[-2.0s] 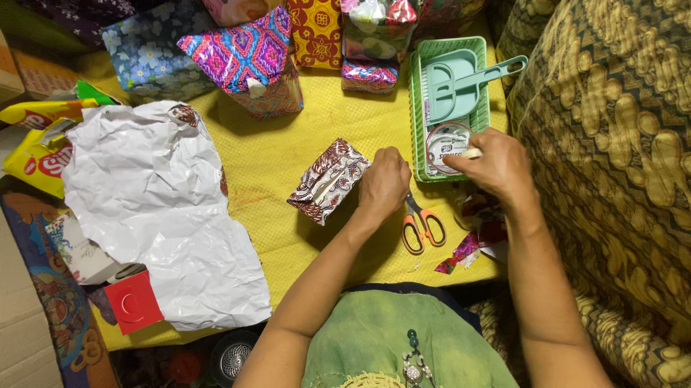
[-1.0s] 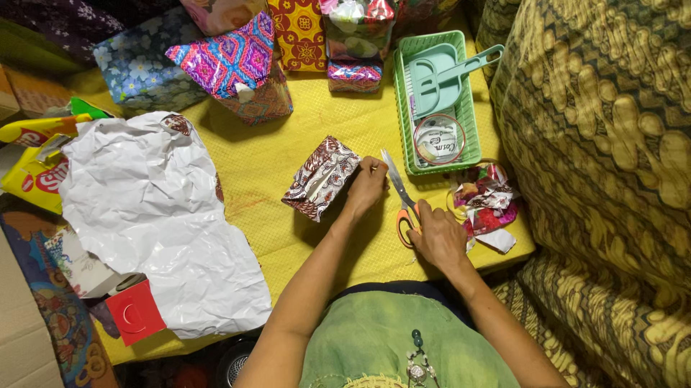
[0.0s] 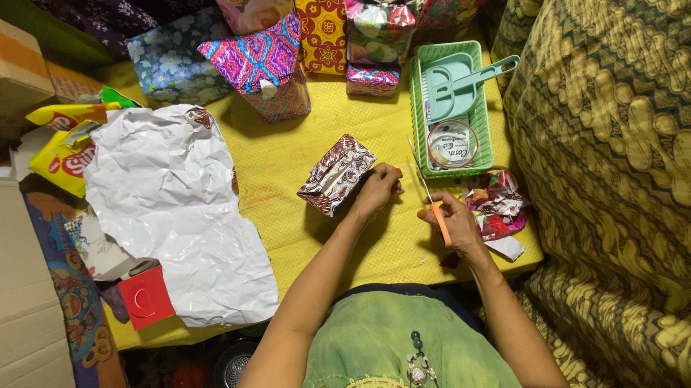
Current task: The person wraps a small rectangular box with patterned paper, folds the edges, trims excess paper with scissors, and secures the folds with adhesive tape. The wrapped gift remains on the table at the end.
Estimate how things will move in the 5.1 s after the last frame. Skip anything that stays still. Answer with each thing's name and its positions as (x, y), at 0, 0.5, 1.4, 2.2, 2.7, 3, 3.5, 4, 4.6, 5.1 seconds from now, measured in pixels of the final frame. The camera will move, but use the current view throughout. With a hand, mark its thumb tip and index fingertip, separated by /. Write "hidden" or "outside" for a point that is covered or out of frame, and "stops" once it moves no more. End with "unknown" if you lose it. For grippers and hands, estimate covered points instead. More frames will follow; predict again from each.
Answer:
orange-handled scissors: (433, 203) (432, 203) (429, 201) (434, 212) (465, 193) (477, 198) (460, 213) (454, 219) (443, 209) (442, 201)
short strip of adhesive tape: hidden hidden hidden hidden (440, 151) (451, 143) (420, 173) (416, 174) stops
left hand: (399, 169)/(398, 176) (397, 170)/(395, 179) (394, 172)/(394, 179) (398, 177)/(395, 184) (440, 147)/(437, 149) (451, 135)/(445, 139) (415, 166)/(411, 171) (411, 169)/(405, 172) (409, 172)/(403, 173) (408, 176)/(402, 177)
right hand: (418, 214)/(425, 204) (418, 215)/(427, 204) (416, 211)/(422, 207) (424, 226)/(424, 211) (461, 211)/(443, 190) (485, 213)/(452, 203) (472, 236)/(447, 222) (450, 236)/(443, 227) (435, 221)/(433, 216) (430, 212)/(432, 211)

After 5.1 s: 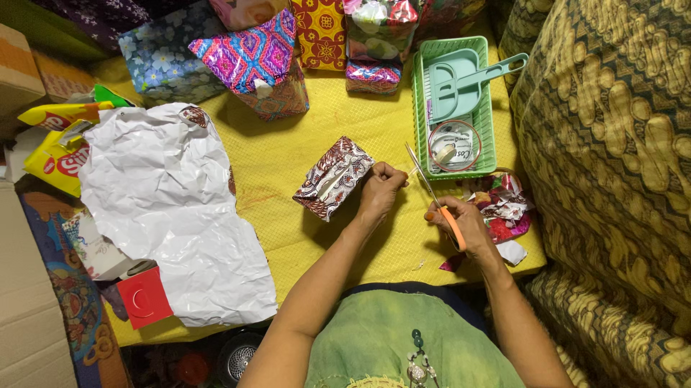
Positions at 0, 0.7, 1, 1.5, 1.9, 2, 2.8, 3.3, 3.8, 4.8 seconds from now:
orange-handled scissors: (438, 205) (411, 214) (388, 231) stops
short strip of adhesive tape: (410, 175) (394, 215) (390, 219) (376, 211) (333, 195) (329, 197) (330, 196) (332, 192) (323, 185) (329, 187)
left hand: (405, 177)/(398, 178) (392, 214)/(387, 216) (381, 225)/(378, 225) (297, 213)/(278, 182) (337, 224)/(308, 180) (335, 225)/(309, 180) (319, 190)/(316, 185) (319, 188)/(309, 170) (310, 183)/(304, 166) (332, 202)/(306, 167)
right hand: (426, 216)/(429, 213) (412, 222)/(419, 199) (397, 218)/(396, 215) (377, 213)/(377, 211) (351, 210)/(342, 195) (349, 212)/(338, 197) (346, 217)/(335, 203) (346, 216)/(334, 205) (377, 219)/(356, 217) (345, 200)/(358, 191)

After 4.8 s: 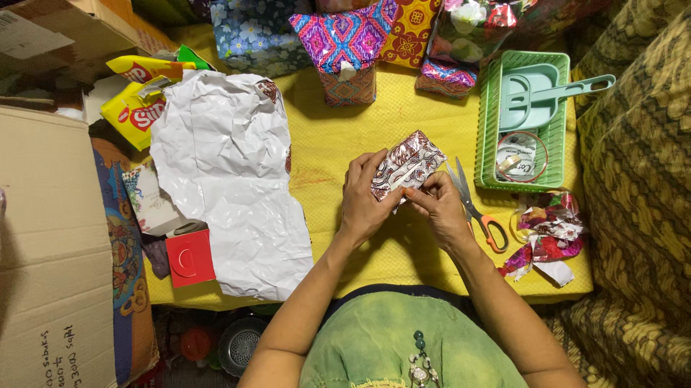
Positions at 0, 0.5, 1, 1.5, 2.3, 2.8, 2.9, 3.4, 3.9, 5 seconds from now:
left hand: (401, 190)/(383, 153) (405, 202)/(384, 153) (359, 157)/(367, 156) (367, 158)/(369, 174) (396, 191)/(384, 184) (405, 197)/(394, 178) (407, 196)/(401, 181) (405, 183)/(398, 181) (396, 209)/(362, 157) (389, 207)/(393, 196)
right hand: (411, 191)/(424, 185) (431, 184)/(434, 182) (445, 183)/(442, 151) (457, 168)/(451, 150) (430, 167)/(437, 170) (433, 172)/(437, 166) (432, 185)/(436, 169) (427, 173)/(437, 170) (444, 186)/(443, 175) (426, 203)/(421, 183)

